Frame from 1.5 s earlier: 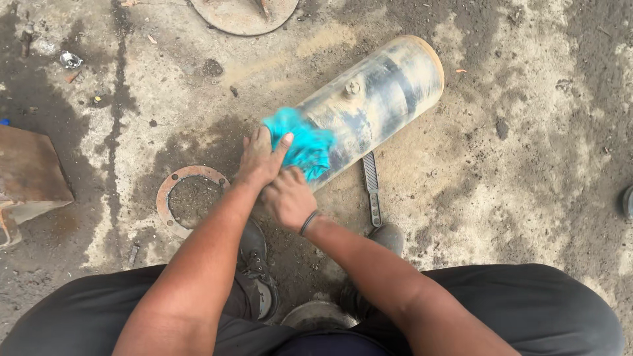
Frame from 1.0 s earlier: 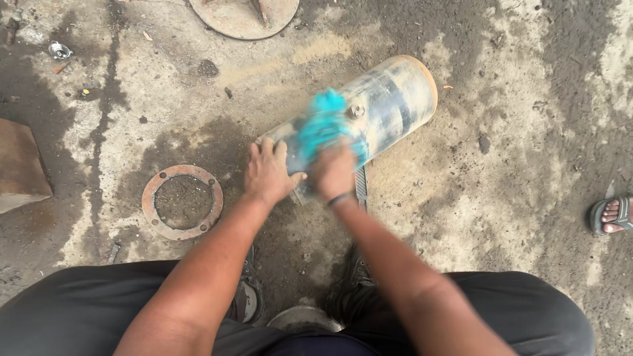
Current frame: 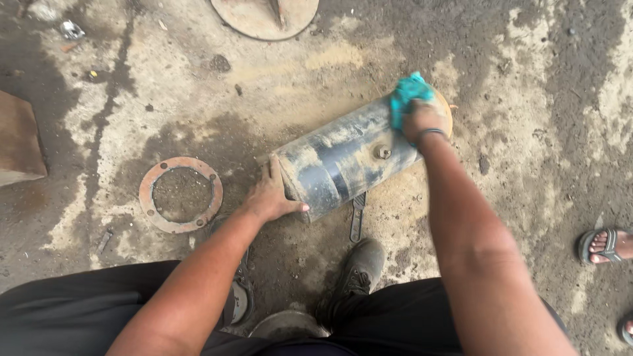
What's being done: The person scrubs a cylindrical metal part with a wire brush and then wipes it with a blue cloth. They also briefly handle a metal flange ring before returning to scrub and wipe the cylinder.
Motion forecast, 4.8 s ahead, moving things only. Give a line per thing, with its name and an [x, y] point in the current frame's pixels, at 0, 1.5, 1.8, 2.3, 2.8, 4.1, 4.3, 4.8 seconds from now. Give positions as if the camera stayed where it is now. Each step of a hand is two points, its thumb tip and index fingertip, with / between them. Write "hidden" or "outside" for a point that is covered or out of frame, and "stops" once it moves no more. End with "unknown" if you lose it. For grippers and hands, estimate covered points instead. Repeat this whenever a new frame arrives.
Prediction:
dusty black metal cylinder tank: [358, 153] [370, 146] [369, 138] [368, 139] [367, 138] [411, 23] [412, 20] [427, 51]
turquoise cloth: [409, 99] [443, 158] [394, 172] [357, 192] [366, 189] [418, 56] [395, 93] [532, 28]
left hand: [309, 208]/[267, 151] [313, 208]/[270, 149] [307, 175]/[270, 139] [292, 134]/[281, 137] [303, 129]/[285, 138] outside outside outside
right hand: [396, 110]/[399, 105] [418, 161]/[420, 160] [391, 167]/[389, 166] [348, 194]/[340, 195] [354, 187]/[345, 180] [402, 70]/[405, 72] [391, 88]/[391, 86] [524, 59]/[502, 33]

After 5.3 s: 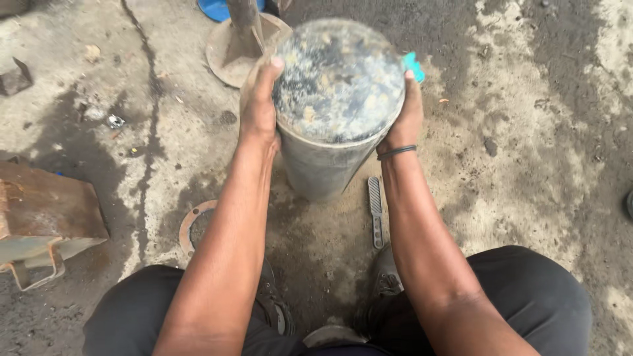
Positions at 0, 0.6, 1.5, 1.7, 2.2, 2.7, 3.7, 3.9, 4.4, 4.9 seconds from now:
dusty black metal cylinder tank: [332, 114] [306, 109] [294, 115] [290, 118] [311, 119] [307, 115] [308, 86] [307, 83] [329, 94] [320, 97]
turquoise cloth: [413, 67] [367, 94] [358, 164] [354, 89] [330, 221] [361, 172] [357, 79] [355, 87] [368, 127] [373, 101]
left hand: [277, 64]/[279, 54] [314, 52]/[294, 8] [306, 34]/[264, 23] [311, 32]/[264, 33] [315, 27]/[266, 30] [311, 22]/[274, 15] [299, 3]/[257, 4] [304, 10]/[263, 1] [345, 17]/outside [334, 11]/outside
right hand: [413, 73]/[397, 62] [360, 107]/[367, 101] [341, 153]/[343, 151] [314, 123]/[326, 111] [297, 223]/[302, 223] [356, 159]/[346, 166] [287, 123]/[332, 106] [291, 110]/[345, 90] [378, 117]/[364, 120] [330, 123]/[361, 108]

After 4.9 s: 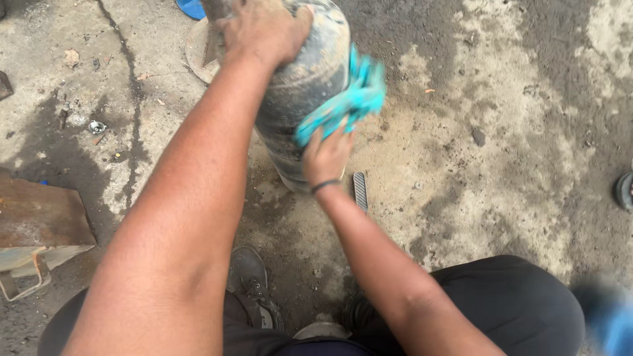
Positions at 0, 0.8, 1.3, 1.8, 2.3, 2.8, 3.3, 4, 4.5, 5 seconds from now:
dusty black metal cylinder tank: [299, 99] [292, 99] [293, 99] [313, 109] [320, 106] [317, 103] [312, 95] [319, 93] [309, 94] [312, 96]
turquoise cloth: [348, 101] [349, 110] [349, 155] [324, 216] [315, 220] stops
grey wire brush: [361, 196] [361, 196] [361, 196] [361, 196] [370, 202] [391, 156] [395, 43] [406, 49] [392, 56] [391, 54]
left hand: [305, 6]/outside [298, 39]/[237, 9] [306, 31]/[248, 10] [333, 42]/[282, 0] [347, 36]/outside [350, 26]/outside [330, 1]/outside [340, 12]/outside [323, 0]/outside [321, 8]/outside
right hand: [313, 124]/[346, 108] [305, 139]/[321, 128] [309, 175]/[313, 172] [311, 226]/[315, 222] [369, 212]/[369, 218] [379, 166]/[376, 169] [365, 95]/[409, 46] [369, 84]/[391, 46] [371, 77]/[390, 43] [372, 75]/[388, 41]

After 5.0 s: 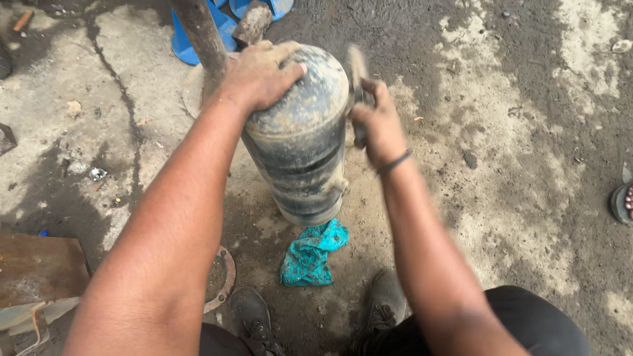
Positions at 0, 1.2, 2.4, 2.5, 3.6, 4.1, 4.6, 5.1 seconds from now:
dusty black metal cylinder tank: [300, 136] [287, 139] [288, 133] stops
grey wire brush: [358, 96] [350, 114] [314, 134] [337, 101] [345, 96] [347, 96] [347, 106] [347, 100]
left hand: [301, 65]/[290, 42] [298, 67]/[271, 47] [302, 54]/[280, 34] [301, 56]/[283, 36] [294, 58]/[267, 40] [297, 52]/[268, 34] [297, 57]/[272, 38] [300, 56]/[278, 38]
right hand: [351, 114]/[362, 86] [318, 154]/[343, 117] [301, 169]/[326, 127] [325, 129]/[345, 97] [334, 124]/[351, 94] [331, 123]/[347, 89] [327, 135]/[343, 101] [326, 136]/[348, 104]

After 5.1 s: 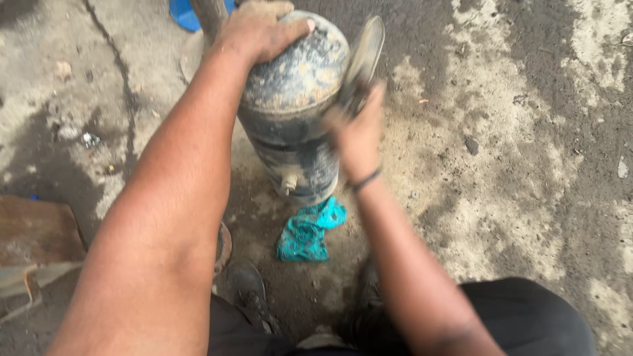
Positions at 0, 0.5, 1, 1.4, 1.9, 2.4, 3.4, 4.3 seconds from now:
grey wire brush: [360, 74] [359, 83] [371, 78] [336, 83] [327, 76] [332, 106] [291, 157] [313, 158]
left hand: [311, 26]/[288, 4] [306, 26]/[290, 10] [302, 23]/[283, 5] [294, 22]/[283, 9] [291, 21]/[285, 9] [292, 23]/[286, 12] [309, 34]/[298, 12] [308, 41]/[303, 17]
right hand: [331, 114]/[357, 83] [340, 115]/[359, 83] [348, 114]/[387, 61] [307, 175]/[324, 92] [296, 150]/[323, 86] [288, 138]/[309, 120] [232, 219]/[247, 211] [255, 206]/[269, 206]

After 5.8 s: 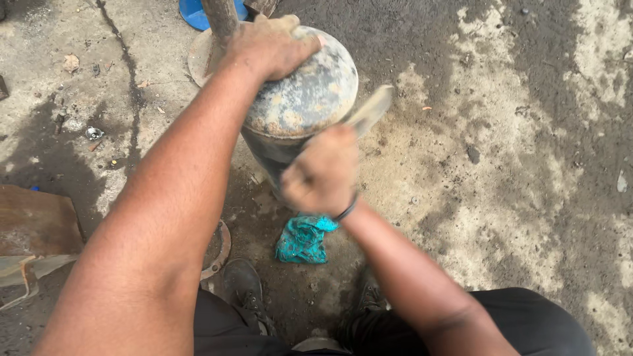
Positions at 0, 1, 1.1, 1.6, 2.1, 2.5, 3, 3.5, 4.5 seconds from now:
dusty black metal cylinder tank: [295, 121] [305, 120] [309, 122] [309, 127] [308, 124] [310, 128] stops
grey wire brush: [352, 131] [364, 128] [325, 170] [320, 169] [336, 158] [326, 168] [348, 138] [372, 120] [382, 116]
left hand: [322, 40]/[294, 27] [328, 42]/[291, 31] [329, 42]/[292, 31] [331, 46]/[294, 35] [328, 43]/[292, 29] [333, 49]/[299, 32] [332, 43]/[299, 30] [331, 49]/[305, 31] [338, 56]/[314, 36]
right hand: [282, 176]/[299, 183] [306, 168]/[319, 171] [275, 208]/[286, 209] [259, 221]/[272, 222] [283, 194]/[293, 197] [263, 221]/[273, 223] [291, 191]/[300, 190] [306, 172]/[319, 173] [314, 158]/[321, 160]

